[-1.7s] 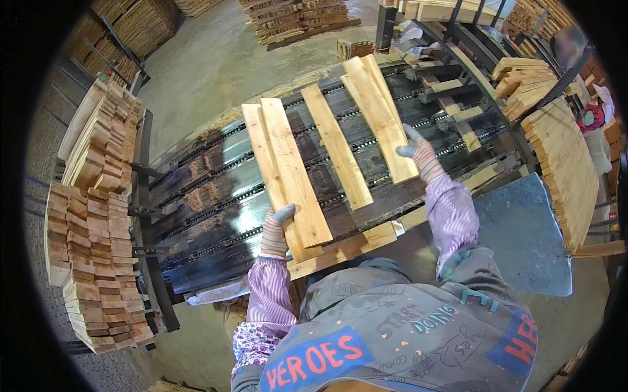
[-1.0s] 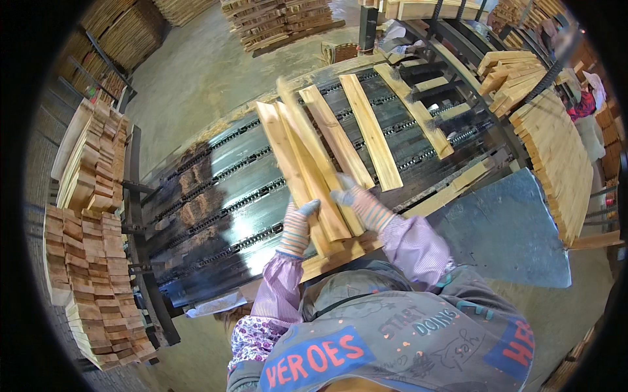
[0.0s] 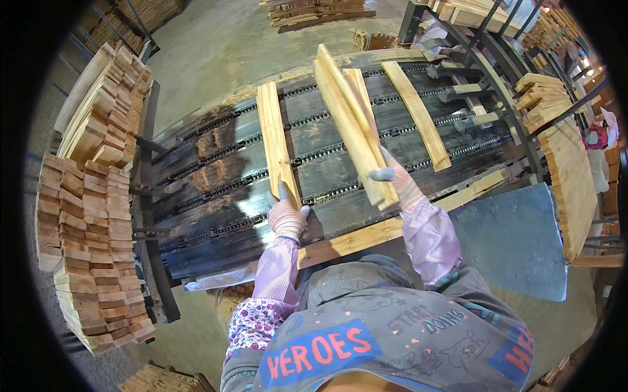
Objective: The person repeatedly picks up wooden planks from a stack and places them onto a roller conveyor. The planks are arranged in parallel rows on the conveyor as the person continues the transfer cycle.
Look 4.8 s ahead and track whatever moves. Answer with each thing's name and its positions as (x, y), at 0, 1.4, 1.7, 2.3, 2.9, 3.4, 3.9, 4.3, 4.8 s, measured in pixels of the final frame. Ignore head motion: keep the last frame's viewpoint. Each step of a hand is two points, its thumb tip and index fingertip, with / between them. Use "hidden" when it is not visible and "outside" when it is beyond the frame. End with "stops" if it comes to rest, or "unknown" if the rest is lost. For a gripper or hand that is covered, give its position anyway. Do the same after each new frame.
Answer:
bundle of reddish wooden planks: (277, 147) (320, 165) (300, 172) (295, 147) (251, 164) (228, 164) (260, 155) (233, 146) (220, 161)
bundle of pale wooden planks: (355, 125) (348, 154) (343, 150) (367, 144) (334, 118) (182, 48) (60, 111) (79, 99) (79, 99)
left hand: (307, 211)/(279, 182) (339, 201)/(334, 195) (323, 217)/(326, 208) (354, 187)/(350, 178) (278, 189)/(248, 167) (254, 199)/(230, 184) (282, 196)/(263, 169) (251, 200)/(226, 167) (227, 189)/(232, 173)
right hand: (371, 173)/(369, 147) (356, 207)/(349, 171) (361, 200)/(350, 177) (392, 204)/(364, 185) (351, 181)/(371, 139) (220, 106)/(238, 63) (82, 94)/(76, 76) (150, 83)/(157, 48) (274, 181)/(285, 142)

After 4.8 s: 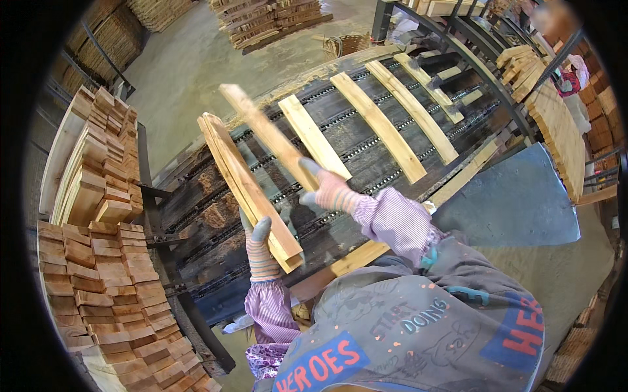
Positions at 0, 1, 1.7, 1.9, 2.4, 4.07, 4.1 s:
bundle of reddish wooden planks: (247, 191) (319, 168) (318, 157) (310, 166) (343, 138) (77, 348) hidden
bundle of pale wooden planks: hidden (384, 115) (380, 88) (369, 94) (372, 113) stops
left hand: (266, 219)/(259, 201) (343, 199)/(328, 189) (344, 183)/(317, 172) (334, 190)/(310, 193) (370, 161)/(347, 165) (169, 382)/(102, 333) unknown
right hand: (302, 201)/(301, 160) (403, 165)/(410, 138) (399, 124)/(399, 92) (392, 126)/(388, 91) (393, 146)/(382, 118) (408, 138)/(384, 150) (411, 136)/(384, 148)

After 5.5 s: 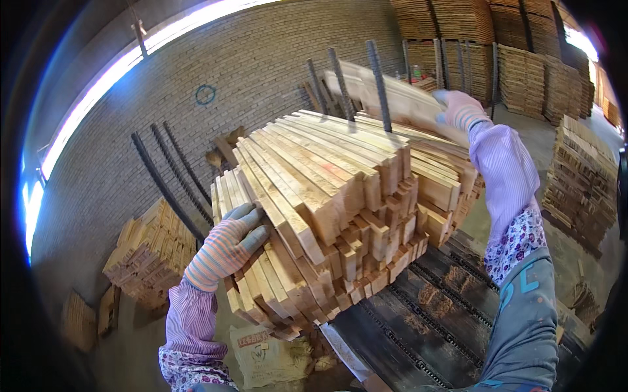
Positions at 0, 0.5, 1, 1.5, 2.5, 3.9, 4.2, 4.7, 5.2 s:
bundle of reddish wooden planks: (277, 196) (279, 190) (283, 179) (285, 180) (289, 150) hidden hidden hidden hidden
bundle of pale wooden planks: (397, 98) (415, 110) (415, 110) (415, 110) hidden hidden hidden hidden hidden
reddish wooden plank: hidden hidden hidden hidden hidden (483, 364) (511, 361) (499, 380) (483, 382)
bundle of pale wooden planks: hidden hidden hidden hidden hidden (535, 359) (572, 328) (511, 375) (535, 356)
left hand: (264, 231)/(264, 212) (257, 195)/(251, 172) (262, 171)/(270, 152) (269, 185)/(268, 157) (269, 137)/(288, 144) outside/(465, 375) outside/(491, 375) outside/(486, 390) outside
right hand: (436, 119)/(438, 99) (362, 107)/(363, 78) (303, 171)/(298, 157) (329, 193)/(333, 175) unknown

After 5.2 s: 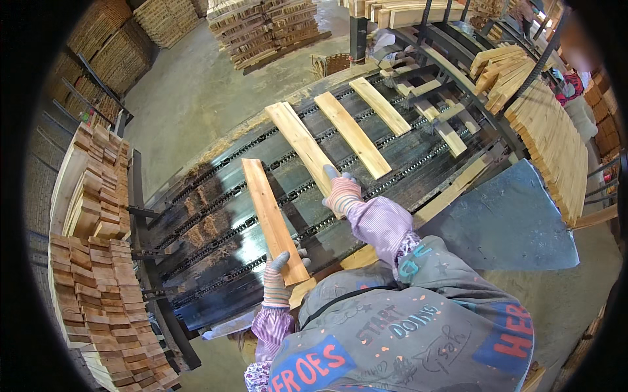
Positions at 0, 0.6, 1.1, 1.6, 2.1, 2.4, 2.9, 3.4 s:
reddish wooden plank: (273, 221) (246, 224) (215, 246) (214, 246) (215, 229) (236, 209) (216, 219) hidden
bundle of pale wooden planks: (304, 149) (266, 179) (35, 176) (67, 187) stops
yellowish wooden plank: hidden hidden hidden hidden (264, 181) (243, 216) (212, 223) hidden
short pale wooden plank: (381, 105) (381, 105) (381, 105) (381, 105) (381, 105) (381, 105) (258, 173) (249, 185)
left hand: (286, 252)/(289, 241) (267, 263)/(260, 246) (241, 284)/(234, 269) (237, 284)/(235, 272) (229, 265)/(229, 248) (247, 237)/(244, 222) (239, 252)/(228, 230) unknown
right hand: (324, 202)/(328, 168) (280, 207)/(275, 206) (56, 186)/(45, 155) (66, 180)/(62, 155) (267, 205)/(274, 181) (236, 221)/(244, 209) (263, 189)/(268, 176) (271, 203)/(255, 191)

